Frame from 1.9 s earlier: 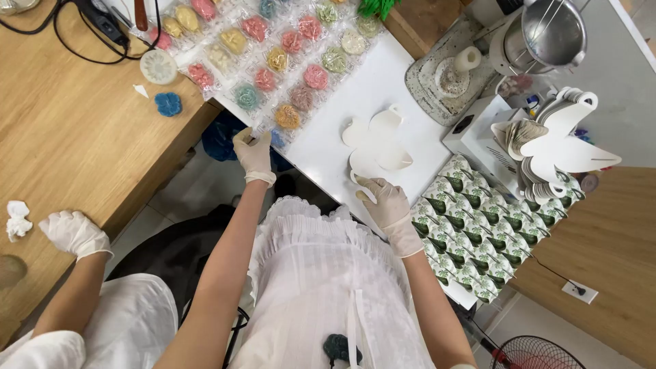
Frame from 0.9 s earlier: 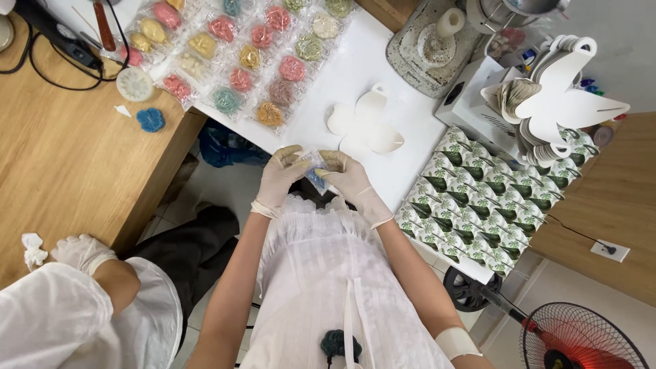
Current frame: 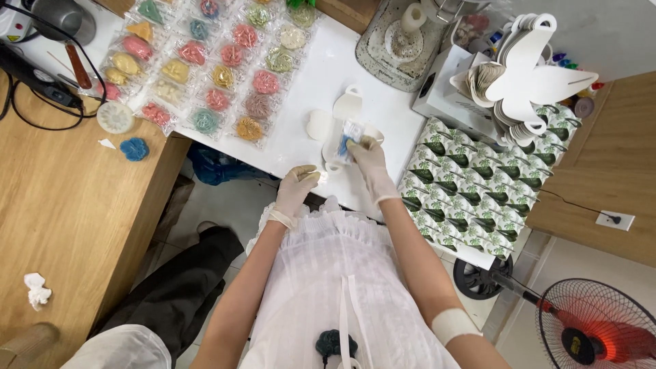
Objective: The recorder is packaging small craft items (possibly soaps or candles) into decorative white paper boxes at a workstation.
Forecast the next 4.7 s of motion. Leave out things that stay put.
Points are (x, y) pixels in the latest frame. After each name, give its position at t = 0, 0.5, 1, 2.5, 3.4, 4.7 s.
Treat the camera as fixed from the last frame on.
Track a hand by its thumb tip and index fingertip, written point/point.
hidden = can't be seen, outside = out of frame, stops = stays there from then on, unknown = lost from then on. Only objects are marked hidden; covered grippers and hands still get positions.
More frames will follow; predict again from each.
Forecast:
blue soap in clear wrapper: (346, 144) (341, 128) (341, 124) (338, 148) (342, 149) hidden
leaf-print folding paper box: (341, 129) (341, 129) (342, 121) (346, 144) (351, 145) (354, 146)
left hand: (317, 177)/(314, 167) (302, 178)/(300, 170) (307, 169)/(301, 158) (333, 152)/(323, 144) (336, 156)/(332, 124) (345, 163)/(347, 128)
right hand: (349, 142)/(354, 140) (341, 126)/(352, 120) (342, 122)/(361, 112) (340, 148)/(375, 153) (343, 157)/(361, 131) (349, 164)/(350, 132)

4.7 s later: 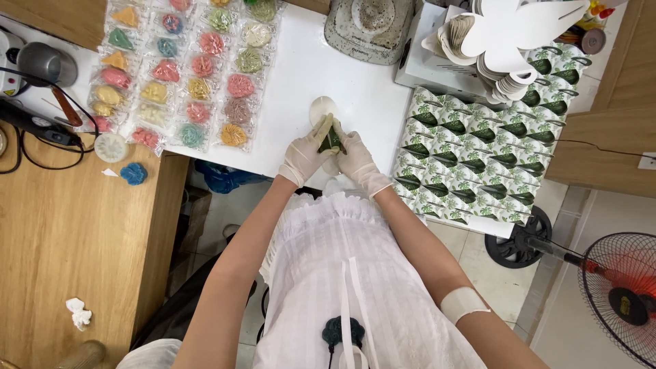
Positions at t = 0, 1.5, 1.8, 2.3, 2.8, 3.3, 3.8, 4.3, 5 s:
leaf-print folding paper box: (329, 136) (333, 143) (330, 141) (328, 146) (325, 156) stops
left hand: (334, 151)/(329, 114) (325, 145)/(323, 143) (322, 145)/(320, 143) (308, 161)/(282, 134) (316, 164)/(316, 143) (311, 167)/(317, 148) (318, 167)/(317, 151) stops
right hand: (341, 151)/(336, 117) (339, 149)/(340, 145) (339, 147)/(337, 139) (336, 149)/(334, 146) (330, 158)/(329, 157) (329, 155)/(326, 151) (330, 159)/(326, 149) stops

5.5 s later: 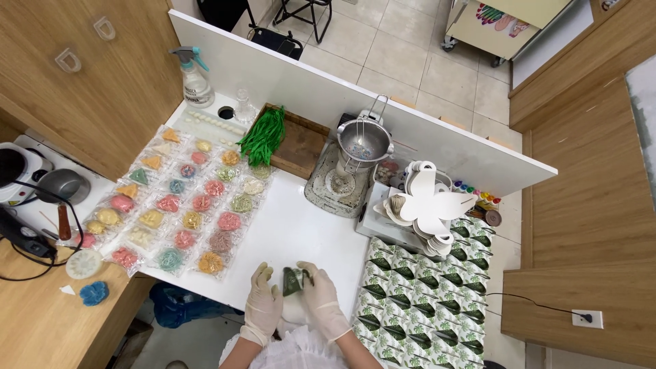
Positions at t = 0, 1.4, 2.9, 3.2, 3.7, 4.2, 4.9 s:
leaf-print folding paper box: (293, 281) (299, 283) (289, 279) (294, 293) (292, 286) (294, 288) (348, 241)
left hand: (275, 290)/(270, 271) (287, 294)/(294, 275) (288, 289)/(284, 287) (292, 304)/(284, 301) (301, 291)/(290, 287) (311, 301)/(283, 268) (361, 255)/(335, 234)
right hand: (307, 277)/(301, 264) (302, 286)/(303, 282) (299, 284)/(304, 281) (299, 296)/(303, 295) (374, 341)/(379, 313) (411, 358)/(402, 334) outside

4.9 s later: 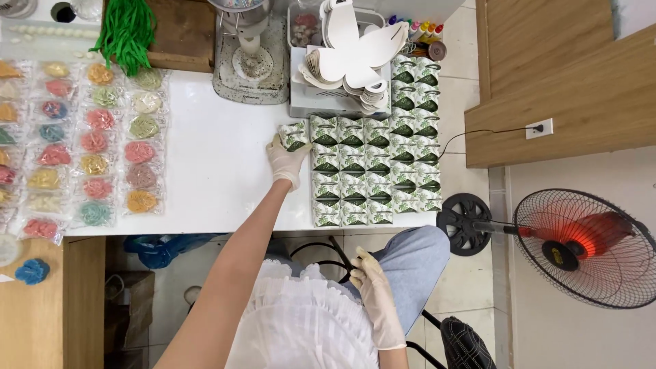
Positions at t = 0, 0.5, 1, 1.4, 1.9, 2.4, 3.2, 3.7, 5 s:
leaf-print folding paper box: (355, 53) (355, 53) (345, 58) (346, 50) (246, 170) (230, 191) stops
orange soap in clear wrapper: (141, 201) (141, 201) (141, 201) (141, 201) (141, 201) (146, 190) (233, 238) (288, 245) (223, 223)
left hand: (311, 147)/(277, 133) (282, 132)/(257, 120) (307, 59)/(301, 58) (302, 29)/(297, 36) (223, 203)/(229, 214) (139, 191)/(150, 197) (234, 240)/(240, 233) (286, 252)/(289, 243) (213, 209)/(206, 204)
right hand: (366, 262)/(360, 251) (364, 257)/(358, 248) (363, 253)/(356, 242) (364, 252)/(355, 241) (336, 248)/(328, 241) (313, 260)/(306, 252) (296, 243)/(296, 231) (298, 251)/(300, 237) (247, 218)/(243, 212)

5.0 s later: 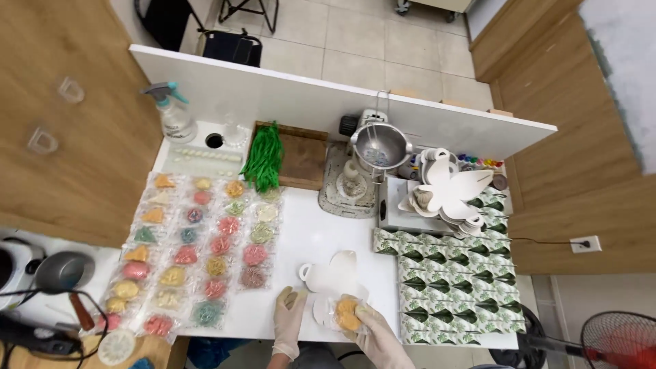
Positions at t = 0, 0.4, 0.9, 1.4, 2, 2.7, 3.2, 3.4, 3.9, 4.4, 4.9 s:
orange soap in clear wrapper: (347, 313) (367, 304) (363, 310) (386, 291) (369, 344) (352, 340) (358, 341) (361, 340) (361, 338) (374, 311) (355, 298)
left hand: (302, 295)/(290, 289) (303, 287)/(287, 283) (301, 283)/(288, 278) (292, 279)/(290, 278) (305, 277)/(300, 275) (310, 276)/(308, 275) (306, 277)/(305, 280) (303, 276)/(302, 279) (303, 278)/(303, 281) outside/(280, 303) (291, 279)/(283, 274)
right hand: (360, 308)/(348, 301) (381, 307)/(371, 301) (372, 310)/(364, 301) (395, 285)/(385, 277) (377, 336)/(368, 330) (360, 330)/(349, 321) (365, 333)/(358, 327) (369, 333)/(361, 325) (369, 330)/(361, 323) (385, 308)/(373, 297) (369, 298)/(363, 289)

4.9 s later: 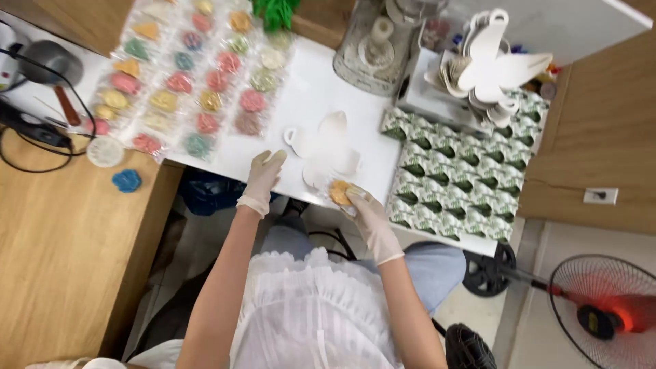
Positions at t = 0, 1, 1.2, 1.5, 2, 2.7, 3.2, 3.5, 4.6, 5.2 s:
leaf-print folding paper box: (324, 152) (330, 149) (330, 148) (335, 150) (336, 163) (332, 176) (322, 189) (328, 197) (328, 203) (328, 198)
orange soap in clear wrapper: (340, 192) (326, 154) (325, 152) (326, 157) (330, 172) hidden hidden hidden hidden hidden
left hand: (280, 156)/(274, 153) (304, 152)/(299, 149) (318, 149)/(303, 139) (325, 155)/(309, 148) (325, 183)/(327, 152) (336, 192)/(340, 163) (326, 197)/(323, 173) (322, 195)/(327, 188) (328, 196)/(324, 195) (315, 196)/(311, 179)
right hand: (353, 195)/(350, 187) (350, 156)/(373, 152) (346, 166)/(367, 170) (338, 164)/(352, 161) (332, 183)/(347, 158) (337, 187)/(337, 188) (330, 188)/(332, 187) (332, 195)/(331, 190) stops

